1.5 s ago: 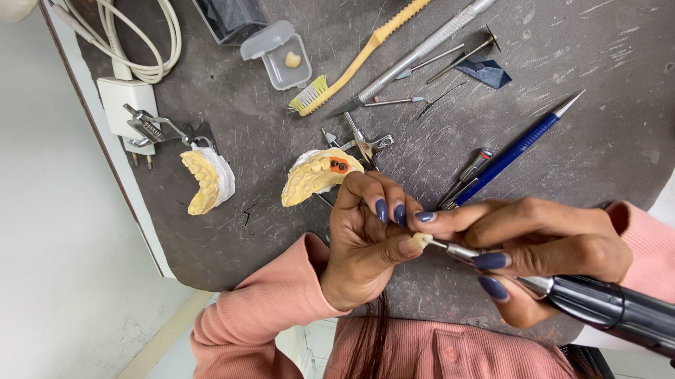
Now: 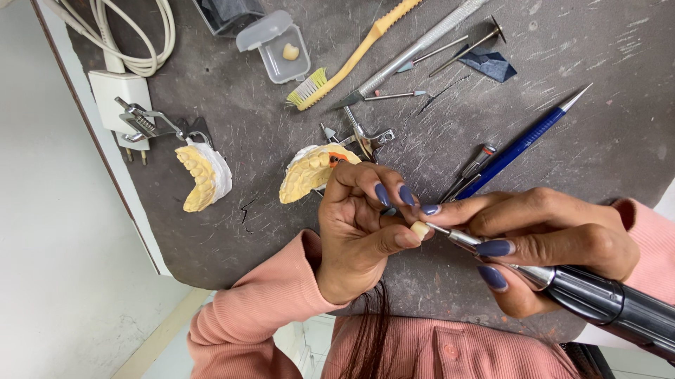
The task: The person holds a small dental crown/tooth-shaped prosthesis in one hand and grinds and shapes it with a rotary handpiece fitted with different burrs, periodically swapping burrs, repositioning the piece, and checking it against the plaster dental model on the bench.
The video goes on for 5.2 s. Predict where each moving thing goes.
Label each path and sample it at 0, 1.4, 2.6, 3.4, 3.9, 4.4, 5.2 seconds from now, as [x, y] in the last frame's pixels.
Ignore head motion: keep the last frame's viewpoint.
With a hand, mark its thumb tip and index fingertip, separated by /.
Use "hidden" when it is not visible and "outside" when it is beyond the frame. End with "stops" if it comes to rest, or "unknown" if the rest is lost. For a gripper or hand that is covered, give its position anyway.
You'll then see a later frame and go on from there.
small ivory dental crown: [420, 230] [419, 233] [417, 234] [417, 239] [419, 242] stops
black and silver rotary handpiece: [567, 287] [563, 296] [563, 293] [563, 304] [567, 301] [566, 306] [562, 301]
left hand: [414, 231]/[377, 190] [415, 237]/[378, 196] [415, 239]/[376, 198] [414, 242]/[375, 199] [415, 246]/[373, 203] [416, 250]/[374, 205] [417, 252]/[373, 203]
right hand: [485, 268]/[504, 241] [478, 264]/[494, 240] [484, 273]/[494, 250] [476, 275]/[489, 252] [482, 275]/[495, 252] [488, 290]/[500, 259] [481, 286]/[494, 256]

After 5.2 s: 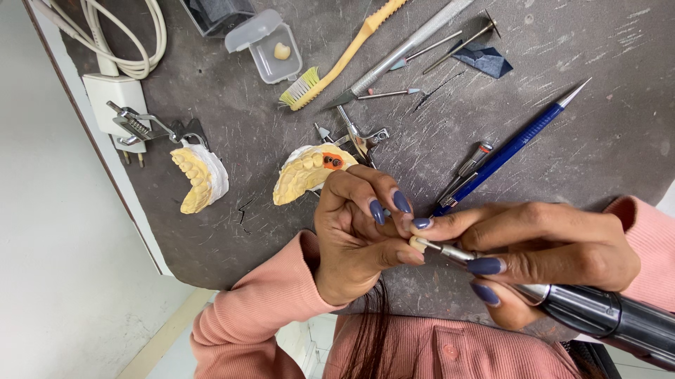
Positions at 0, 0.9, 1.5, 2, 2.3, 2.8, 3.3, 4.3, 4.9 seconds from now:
small ivory dental crown: [418, 243] [417, 245] [421, 224] [441, 234] [438, 241] [436, 235] [441, 237] [439, 247] [424, 239]
black and silver rotary handpiece: [562, 301] [566, 309] [575, 249] [564, 265] [564, 269] [565, 261] [572, 263] [572, 282] [592, 246]
left hand: [416, 250]/[372, 202] [416, 249]/[371, 203] [402, 219]/[391, 189] [432, 236]/[403, 185] [427, 228]/[401, 184] [428, 240]/[396, 194] [424, 238]/[398, 190] [425, 253]/[395, 204] [418, 247]/[378, 216]
right hand: [480, 286]/[492, 255] [489, 295]/[502, 263] [482, 241]/[493, 223] [469, 265]/[480, 244] [481, 274]/[469, 250] [474, 261]/[493, 231] [465, 260]/[479, 241] [479, 273]/[496, 263] [525, 255]/[539, 228]

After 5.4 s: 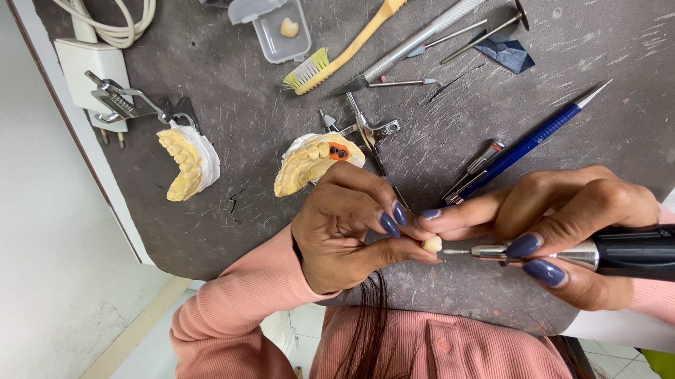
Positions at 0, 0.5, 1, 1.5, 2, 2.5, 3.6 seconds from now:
black and silver rotary handpiece: [582, 254] [579, 253] [575, 251] [576, 246] [574, 247] [574, 243] [570, 241]
left hand: [417, 249]/[376, 217] [423, 259]/[389, 233] [426, 258]/[380, 227] [426, 256]/[377, 232] [425, 257]/[376, 232] [426, 259]/[377, 236] [421, 260]/[372, 234]
right hand: [532, 269]/[531, 244] [522, 272]/[519, 248] [531, 276]/[520, 246] [533, 268]/[526, 241] [528, 266]/[520, 240] stops

